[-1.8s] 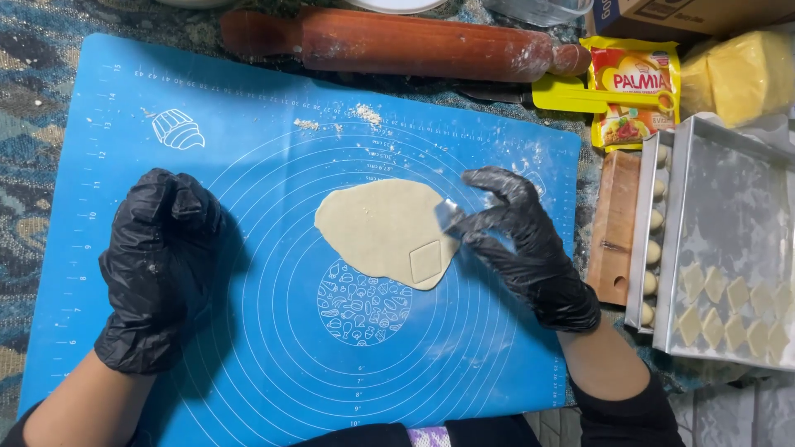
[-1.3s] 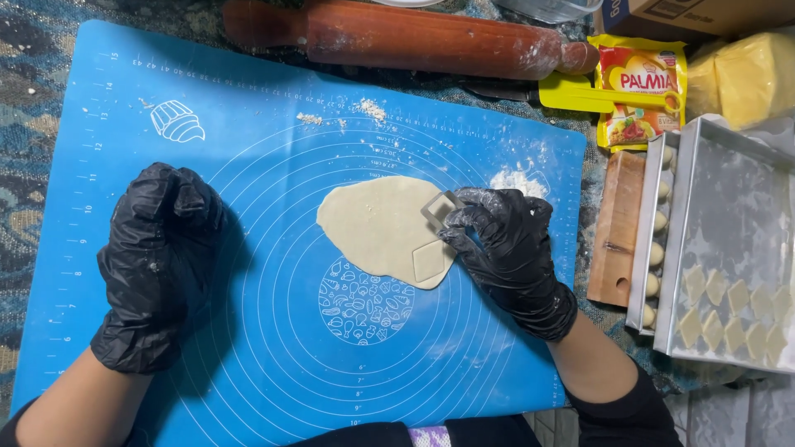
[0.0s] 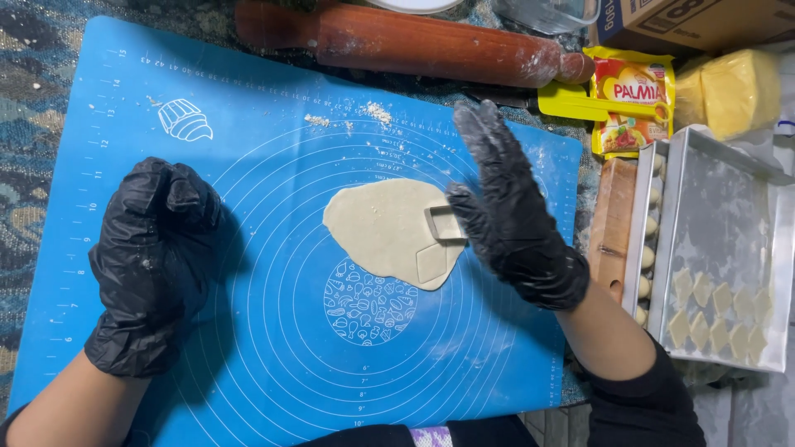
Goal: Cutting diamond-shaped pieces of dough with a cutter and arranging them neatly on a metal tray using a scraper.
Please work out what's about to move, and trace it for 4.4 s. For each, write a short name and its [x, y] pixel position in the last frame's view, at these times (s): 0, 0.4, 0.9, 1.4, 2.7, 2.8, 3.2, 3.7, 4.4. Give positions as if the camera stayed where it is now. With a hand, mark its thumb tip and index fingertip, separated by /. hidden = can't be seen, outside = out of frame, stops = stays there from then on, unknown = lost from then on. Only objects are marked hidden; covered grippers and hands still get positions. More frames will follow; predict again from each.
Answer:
metal diamond cutter: [446, 223] hidden hidden hidden [437, 216] [436, 215] [439, 218] [414, 235] [390, 247]
left hand: [149, 174]/[164, 205] [115, 169]/[133, 197] [123, 165]/[139, 193] [117, 166]/[135, 197] [125, 166]/[128, 196] [127, 166]/[132, 195] [126, 171]/[143, 202] [125, 169]/[140, 197] [120, 167]/[133, 198]
right hand: [446, 188]/[462, 118] [367, 237]/[349, 166] [370, 238]/[349, 165] [390, 243]/[382, 158] [456, 223]/[431, 191] [453, 218]/[435, 200] [451, 234]/[449, 211] [438, 235]/[434, 230] [415, 237]/[402, 241]

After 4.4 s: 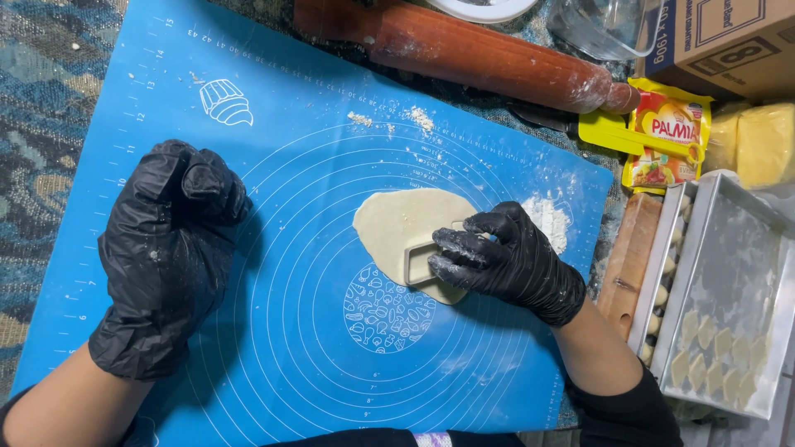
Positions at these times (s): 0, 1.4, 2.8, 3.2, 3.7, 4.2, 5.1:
metal diamond cutter: [424, 264] hidden hidden [423, 269] [422, 266] [387, 244] [379, 245]
left hand: [168, 157]/[177, 190] [104, 136]/[109, 193] [116, 139]/[118, 183] [113, 140]/[116, 187] [112, 138]/[120, 185] [92, 142]/[110, 189] [77, 141]/[102, 185]
right hand: [445, 255]/[436, 260] [325, 304]/[309, 217] [351, 296]/[336, 214] [394, 286]/[382, 223] [437, 269]/[438, 258] [403, 237]/[398, 231] [416, 243]/[392, 226]

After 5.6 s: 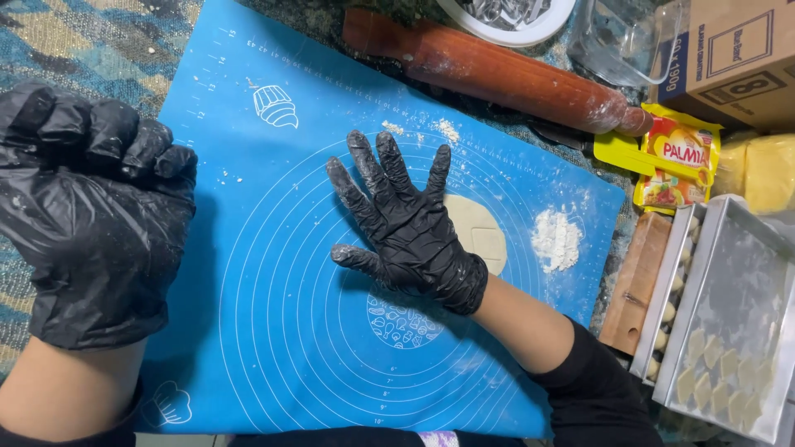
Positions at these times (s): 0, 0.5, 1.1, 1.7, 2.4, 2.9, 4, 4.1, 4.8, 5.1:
metal diamond cutter: hidden hidden [411, 239] [457, 177] [448, 221] stops
left hand: [18, 107]/[66, 140] [68, 98]/[96, 137] [90, 103]/[111, 152] [108, 108]/[129, 153] [126, 111]/[143, 156] [80, 99]/[100, 146] [109, 103]/[127, 144] [107, 111]/[131, 150] [158, 120]/[183, 163] [177, 124]/[205, 161]
right hand: [328, 252]/[334, 165] [322, 251]/[317, 174] [420, 248]/[399, 233] [448, 179]/[453, 199] [447, 236]/[466, 211] [448, 187]/[461, 127] [399, 186]/[395, 130] [445, 166]/[460, 108] [452, 255]/[458, 219] [457, 236]/[454, 216]

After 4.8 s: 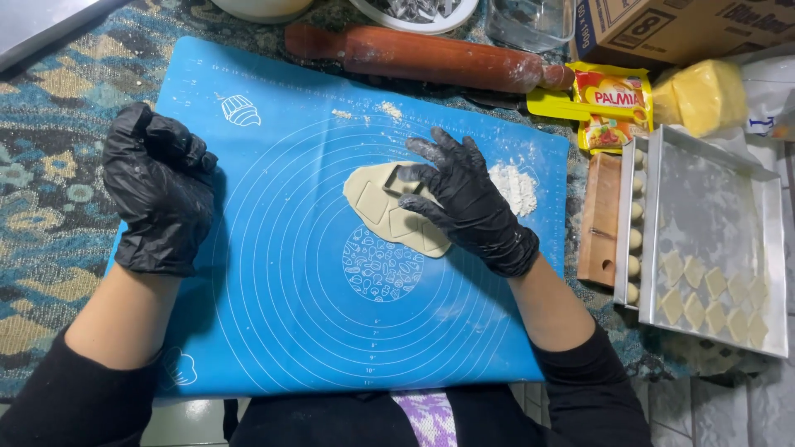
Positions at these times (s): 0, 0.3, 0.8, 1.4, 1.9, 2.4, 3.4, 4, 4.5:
metal diamond cutter: [402, 181] [402, 183] [455, 138] stops
rolled dough sheet: [396, 210] [396, 210] [396, 210] [403, 210] [409, 221] [430, 206] [419, 201] [427, 186] [446, 181]
diamond dough piece: hidden hidden hidden hidden hidden [462, 215] [445, 222] stops
left hand: [141, 109]/[162, 140] [157, 114]/[181, 140] [187, 121]/[191, 148] [222, 145]/[236, 160] [373, 198]/[377, 166] [390, 197]/[401, 184] [396, 187]/[406, 151] [392, 163]/[406, 151] [422, 188]/[425, 172]
right hand: [406, 205]/[401, 169] [411, 191]/[406, 176] [459, 156]/[464, 145] [423, 178]/[432, 167] [420, 184]/[421, 193] [461, 179]/[456, 186] [422, 216]/[426, 173] [431, 191]/[430, 174] [464, 178]/[460, 156]

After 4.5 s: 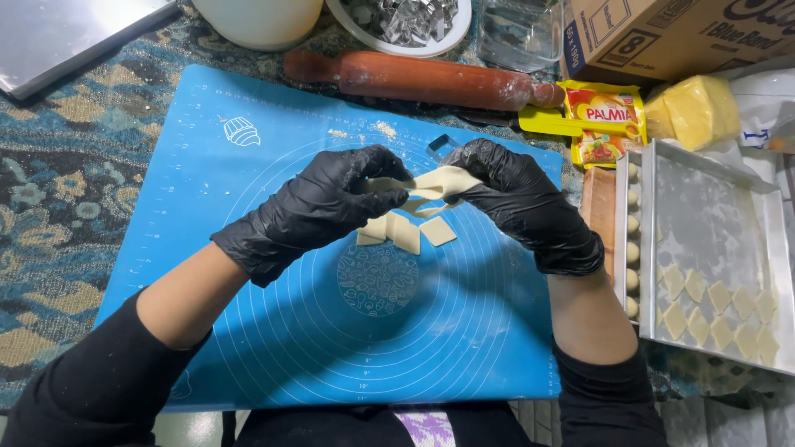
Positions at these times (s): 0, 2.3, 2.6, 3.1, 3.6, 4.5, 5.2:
metal tray of dough diamonds: [714, 252] [714, 252] [728, 252] [603, 167] [444, 76] [434, 51] [435, 56]
yellow plastic scraper: [569, 123] [569, 123] [569, 123] [569, 123] [569, 123] [574, 130] [630, 198]
left hand: [404, 192]/[407, 177] [376, 156]/[343, 183] [391, 164]/[362, 188] [436, 225]/[455, 193] [385, 122]/[381, 109] [357, 155]/[362, 82] [316, 136]/[325, 118]
right hand: [447, 183]/[442, 162] [794, 373]/[789, 367] [769, 356]/outside [689, 252]/[729, 252] [542, 180]/[556, 149] [591, 134]/[592, 118] [654, 206]/[654, 190]

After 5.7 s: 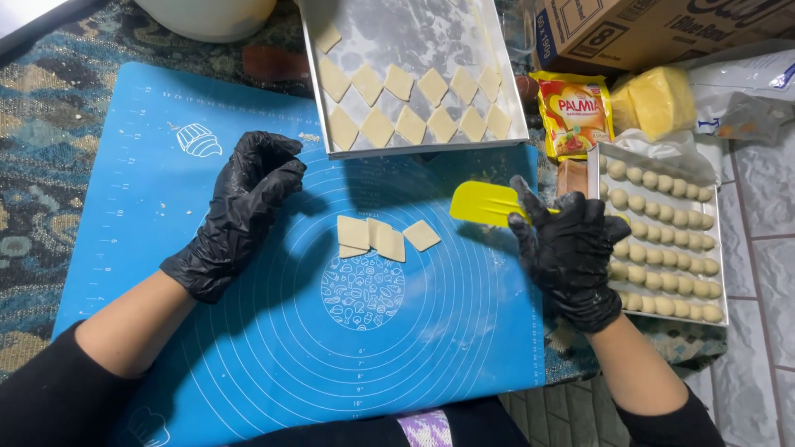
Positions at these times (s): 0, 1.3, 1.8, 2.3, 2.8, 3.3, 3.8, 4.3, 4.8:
yellow plastic scraper: [515, 210] [479, 236] [458, 31] [406, 7] outside [418, 9] [410, 12] [470, 14] [459, 220]
diamond dough piece: [421, 236] [441, 246] [414, 45] [366, 39] stops
left hand: [295, 173]/[294, 151] [308, 175]/[308, 164] [317, 181]/[314, 132] [318, 185]/[326, 141] [320, 188]/[326, 140] [322, 194]/[330, 143] [323, 191]/[330, 141] [312, 178]/[297, 169] [292, 174]/[271, 200]
right hand: [513, 220]/[520, 180] [497, 249]/[491, 233] [477, 49]/[490, 47] [423, 30]/[444, 14] [430, 23]/[459, 13] [445, 41]/[474, 14] [437, 46]/[459, 26] [496, 53]/[517, 50] [476, 243]/[497, 224]

